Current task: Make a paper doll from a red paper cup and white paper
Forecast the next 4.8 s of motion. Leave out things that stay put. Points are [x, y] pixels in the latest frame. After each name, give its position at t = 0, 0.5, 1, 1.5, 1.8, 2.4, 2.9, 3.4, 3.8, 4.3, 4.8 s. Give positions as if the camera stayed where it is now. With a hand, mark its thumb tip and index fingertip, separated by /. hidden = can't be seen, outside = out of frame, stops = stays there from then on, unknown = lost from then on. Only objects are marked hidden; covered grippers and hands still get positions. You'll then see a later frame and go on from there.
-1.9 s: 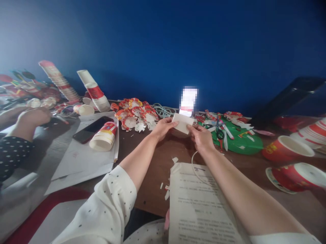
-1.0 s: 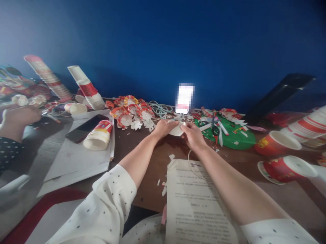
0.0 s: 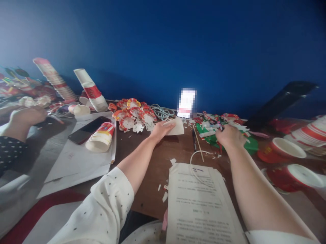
small white paper piece: [176, 128] [180, 128] [180, 128] [179, 129] [180, 130] [181, 127] [178, 125] [182, 130] [185, 128] [186, 137] [184, 129]
black-handled scissors: [221, 127] [196, 113] [198, 117] [190, 121] [187, 122] [193, 125] [192, 126] [202, 130] [201, 128] [189, 133] [203, 133]
right hand: [217, 132]/[221, 128] [200, 123]/[202, 112] [196, 121]/[195, 117] [192, 125]/[194, 123] [188, 127]/[190, 122] [186, 128]/[190, 125] [184, 128]/[188, 127] [190, 125]/[193, 123] [194, 125]/[198, 125] [188, 126]/[193, 123] [194, 124]/[198, 124]

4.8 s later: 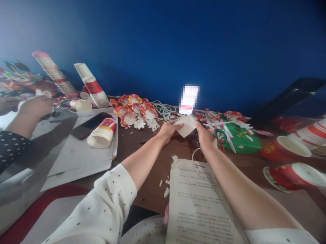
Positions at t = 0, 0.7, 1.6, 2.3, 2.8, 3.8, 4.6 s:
small white paper piece: [186, 125] [178, 119] [175, 117] [176, 118] [176, 118] [176, 118] [179, 121]
black-handled scissors: [211, 127] [205, 113] [191, 125] stops
left hand: [185, 123]/[184, 123] [179, 119]/[178, 118] [177, 117]/[176, 114] [177, 118]/[177, 116] [178, 118]/[177, 116] [177, 118]/[176, 116] [180, 120]/[179, 119]
right hand: [197, 121]/[200, 120] [205, 121]/[201, 117] [190, 129]/[186, 125] [190, 129]/[187, 125] [190, 128]/[187, 125] [189, 129]/[186, 128] [188, 129]/[188, 131]

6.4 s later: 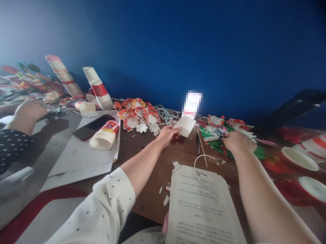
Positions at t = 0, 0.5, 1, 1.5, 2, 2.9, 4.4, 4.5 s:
small white paper piece: [185, 126] [193, 131] [186, 140] [185, 140] [186, 140] [183, 139] [180, 133] [181, 132]
black-handled scissors: [223, 132] [227, 140] stops
left hand: [182, 127]/[181, 127] [190, 134]/[189, 134] [187, 128]/[185, 131] [186, 128]/[184, 129] [188, 130]/[185, 131] [188, 132]/[186, 130] [181, 124]/[180, 126] [181, 125]/[181, 126]
right hand: [221, 138]/[224, 136] [198, 124]/[197, 125] [191, 128]/[191, 130] [190, 130]/[189, 132] [191, 130]/[191, 132] [187, 132]/[190, 126] [186, 134]/[185, 136] [186, 134]/[185, 136]

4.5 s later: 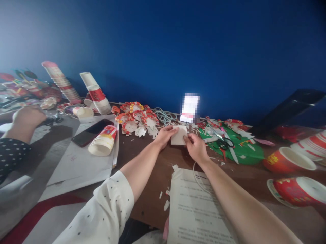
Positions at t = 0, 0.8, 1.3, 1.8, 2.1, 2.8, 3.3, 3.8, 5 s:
small white paper piece: [179, 136] [177, 136] [176, 136] [176, 134] [177, 133] [179, 134] [179, 133] [183, 140] [178, 145]
left hand: [179, 128]/[179, 130] [178, 126]/[176, 129] [178, 126]/[176, 129] [176, 124]/[176, 127] [175, 123]/[176, 126] [176, 124]/[178, 127] [175, 124]/[178, 126] [182, 130]/[184, 131] [183, 132]/[180, 136]
right hand: [184, 137]/[184, 139] [182, 138]/[183, 134] [182, 139]/[182, 133] [182, 138]/[183, 130] [180, 139]/[181, 140] [179, 137]/[182, 145] [179, 136]/[183, 149] [187, 134]/[186, 133] [181, 137]/[183, 139]

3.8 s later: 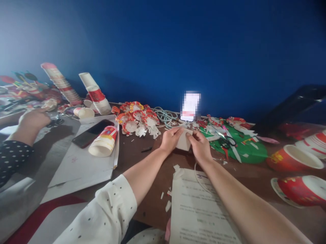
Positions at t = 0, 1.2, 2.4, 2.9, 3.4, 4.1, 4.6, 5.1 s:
small white paper piece: [184, 140] [179, 145] [184, 151] [184, 151] [184, 151] [179, 153] stops
left hand: [183, 129]/[185, 130] [183, 131]/[181, 135] [183, 138]/[180, 142] [177, 134]/[178, 134] [184, 146]/[179, 141] [178, 143]/[178, 142] [173, 127]/[172, 132] [159, 118]/[159, 121]
right hand: [188, 133]/[187, 133] [182, 137]/[184, 138] [236, 114]/[234, 114] [215, 122]/[213, 123] [209, 130]/[210, 133] [224, 127]/[224, 129] [218, 119]/[215, 120] [214, 123]/[212, 125]

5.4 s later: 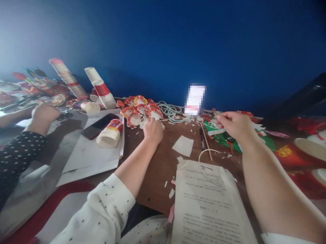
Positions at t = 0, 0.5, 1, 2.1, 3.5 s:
left hand: [163, 127]/[159, 125] [165, 126]/[159, 124] [185, 136]/[181, 137] [177, 140]/[174, 143] [176, 152]/[175, 154]
right hand: [217, 116]/[216, 118] [220, 115]/[219, 118] [231, 127]/[235, 124] [205, 136]/[204, 135] unknown

